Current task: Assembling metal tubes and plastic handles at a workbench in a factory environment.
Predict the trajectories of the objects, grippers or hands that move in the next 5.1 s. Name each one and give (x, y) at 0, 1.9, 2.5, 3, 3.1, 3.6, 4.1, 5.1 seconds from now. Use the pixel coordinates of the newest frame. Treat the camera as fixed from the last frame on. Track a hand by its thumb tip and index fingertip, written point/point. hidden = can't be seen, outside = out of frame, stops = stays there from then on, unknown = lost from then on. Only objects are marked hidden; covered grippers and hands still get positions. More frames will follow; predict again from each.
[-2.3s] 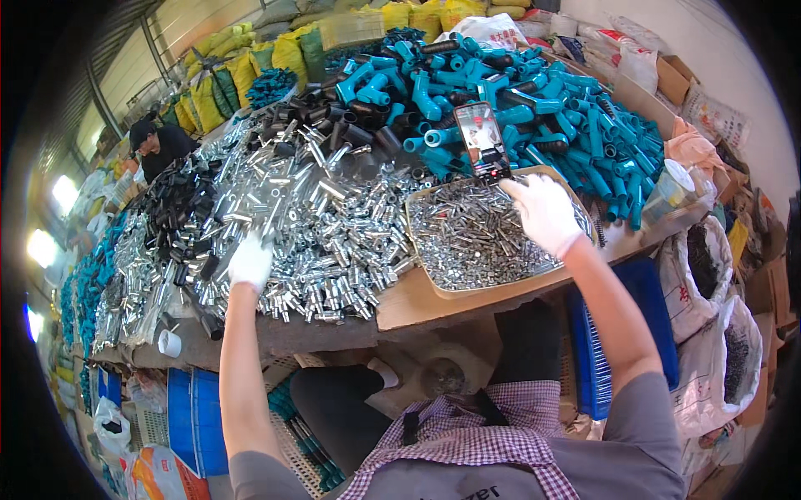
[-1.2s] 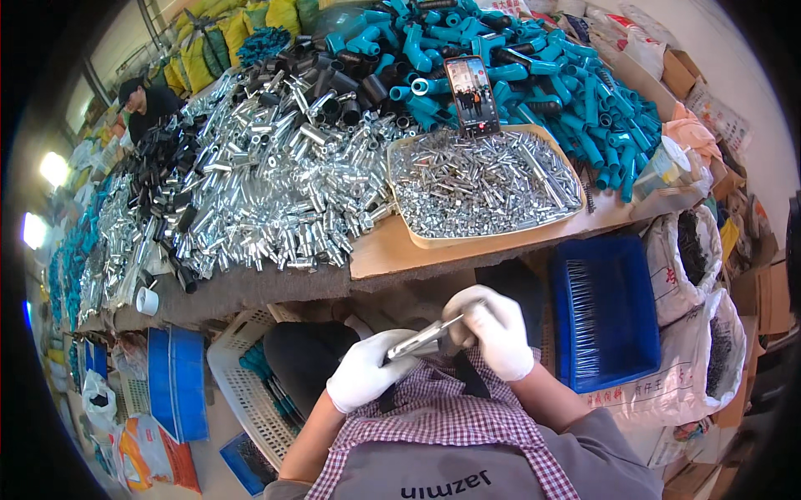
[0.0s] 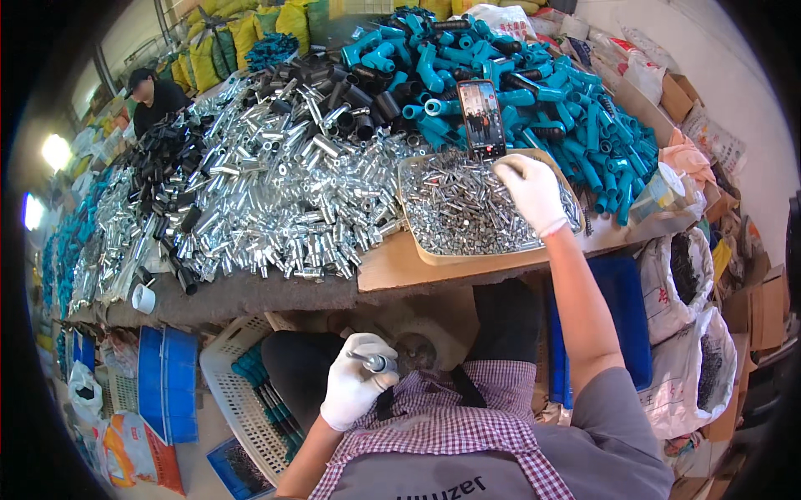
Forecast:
silver metal tube: (373, 362) (371, 353) (362, 349) (299, 324) (293, 295) (342, 308) (362, 340) (396, 350)
wire coil spring: hidden hidden hidden (438, 169) (422, 208) (410, 294) (416, 318) (438, 307)
left hand: (406, 382)/(388, 355) (360, 357)/(358, 335) (345, 352)/(344, 331) (306, 311)/(307, 303) (325, 295)/(313, 275) (379, 313)/(370, 289) (385, 337)/(381, 316) (416, 338)/(407, 308)
right hand: (498, 169)/(498, 167) (455, 110)/(453, 105) (424, 126)/(430, 114) (442, 154)/(438, 141) (443, 194)/(434, 178) (456, 296)/(434, 284) (413, 340)/(392, 329) (428, 313)/(422, 300)

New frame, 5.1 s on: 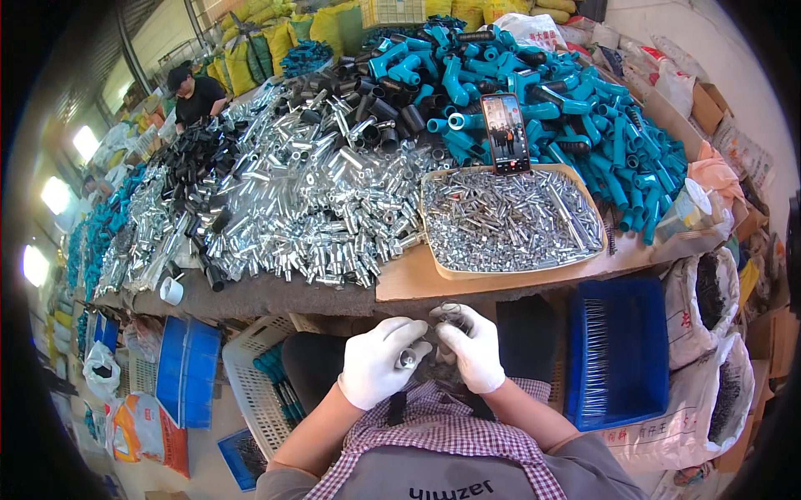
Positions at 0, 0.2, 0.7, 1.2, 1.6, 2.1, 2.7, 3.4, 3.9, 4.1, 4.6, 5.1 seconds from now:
silver metal tube: (405, 359) (405, 358) (384, 245) (367, 302) (418, 334) (444, 381) (445, 380) (441, 386) (421, 367) (411, 362) (365, 350) (377, 372)
wire coil spring: (452, 320) (457, 309) (466, 310) (414, 340) hidden hidden hidden hidden hidden (430, 341) (381, 319) (409, 352)
long thin metal rod: hidden hidden hidden hidden hidden hidden hidden hidden (599, 362) (494, 351) (411, 367) (464, 337)
left hand: (427, 349)/(419, 319) (428, 350)/(422, 322) (398, 215)/(395, 207) (333, 241)/(327, 215) (399, 315)/(401, 300) (446, 400)/(454, 378) (438, 390)/(442, 368) (435, 398)/(441, 375) (412, 384)/(416, 364) (412, 386)/(408, 347) (369, 366)/(361, 335) (381, 388)/(379, 361)
right hand: (441, 325)/(437, 312) (446, 320)/(439, 307) (455, 319)/(450, 294) (417, 355)/(409, 327) (436, 355)/(422, 331) (472, 374)/(461, 355) (588, 383)/(586, 380) (577, 414)/(580, 411) (594, 369)/(594, 365) (520, 351)/(519, 336) (419, 376)/(412, 363) (483, 335)/(482, 331)

